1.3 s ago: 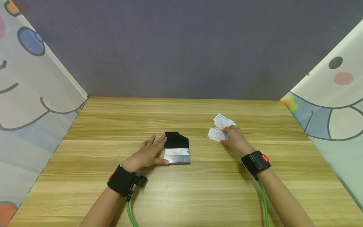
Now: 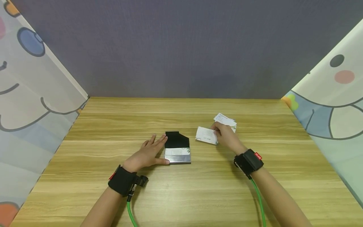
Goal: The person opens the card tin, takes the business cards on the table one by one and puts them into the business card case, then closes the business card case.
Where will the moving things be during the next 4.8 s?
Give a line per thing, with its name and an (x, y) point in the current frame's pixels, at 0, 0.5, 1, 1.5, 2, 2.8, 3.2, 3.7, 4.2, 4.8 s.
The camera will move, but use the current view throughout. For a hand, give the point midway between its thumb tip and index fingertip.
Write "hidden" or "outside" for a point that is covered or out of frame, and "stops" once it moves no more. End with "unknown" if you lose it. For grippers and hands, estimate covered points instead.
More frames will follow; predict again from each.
white business card with leaf pattern: (207, 136) (190, 137) (176, 143) (177, 147) (176, 149) stops
right hand: (214, 132) (196, 134) (181, 139) (181, 143) (180, 145) (180, 153) (185, 144) (207, 132) (224, 123) (230, 123)

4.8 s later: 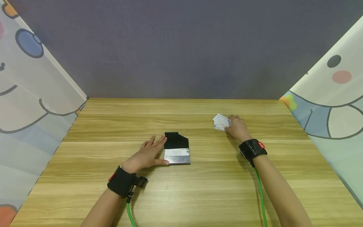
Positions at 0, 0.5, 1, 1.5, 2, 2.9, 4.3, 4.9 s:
white business card with text heading: (223, 120) (222, 121) (222, 121) (222, 121) (212, 124) (183, 137) (177, 149) (176, 152)
right hand: (229, 124) (230, 125) (230, 125) (231, 121) (221, 121) (189, 135) (180, 147) (180, 153)

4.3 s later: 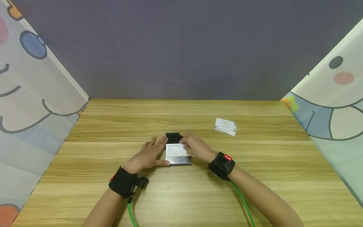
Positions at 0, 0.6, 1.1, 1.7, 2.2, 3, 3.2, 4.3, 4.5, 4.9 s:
white business card with leaf pattern: (226, 125) (226, 125) (226, 125) (226, 125) (222, 124) (224, 125) (224, 124) (210, 129) (202, 132) (188, 138)
right hand: (181, 148) (181, 153) (181, 152) (201, 136) (225, 126) (232, 125) (233, 125) (219, 126) (210, 128) (195, 134)

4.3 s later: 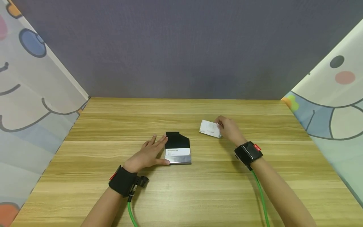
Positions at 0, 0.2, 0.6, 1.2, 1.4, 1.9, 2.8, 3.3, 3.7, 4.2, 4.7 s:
white business card with leaf pattern: (210, 129) (202, 131) (188, 137) (178, 145) (178, 148) (177, 149) (177, 152) stops
right hand: (219, 125) (210, 128) (195, 133) (183, 140) (182, 143) (181, 144) (181, 152) (184, 146) (204, 136) (228, 130) (233, 129)

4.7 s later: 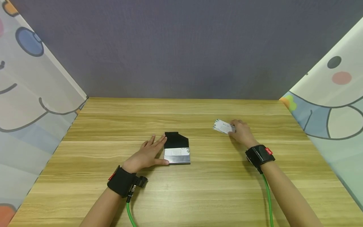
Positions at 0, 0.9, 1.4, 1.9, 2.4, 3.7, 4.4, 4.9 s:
white business card with floral corners: (224, 127) (224, 127) (206, 128) (181, 139) (177, 148) (176, 152) stops
right hand: (232, 128) (233, 126) (213, 126) (187, 136) (181, 144) (180, 152) (206, 136) (228, 131)

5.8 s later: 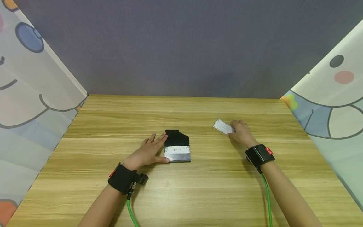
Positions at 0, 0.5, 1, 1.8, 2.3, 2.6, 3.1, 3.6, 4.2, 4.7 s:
white business card with floral border: (223, 127) (223, 127) (221, 128) (193, 131) (180, 140) (178, 143) (177, 146) (177, 146) (176, 148) (176, 150)
right hand: (232, 130) (232, 131) (231, 127) (201, 130) (186, 137) (184, 140) (181, 143) (182, 143) (181, 147) (180, 152)

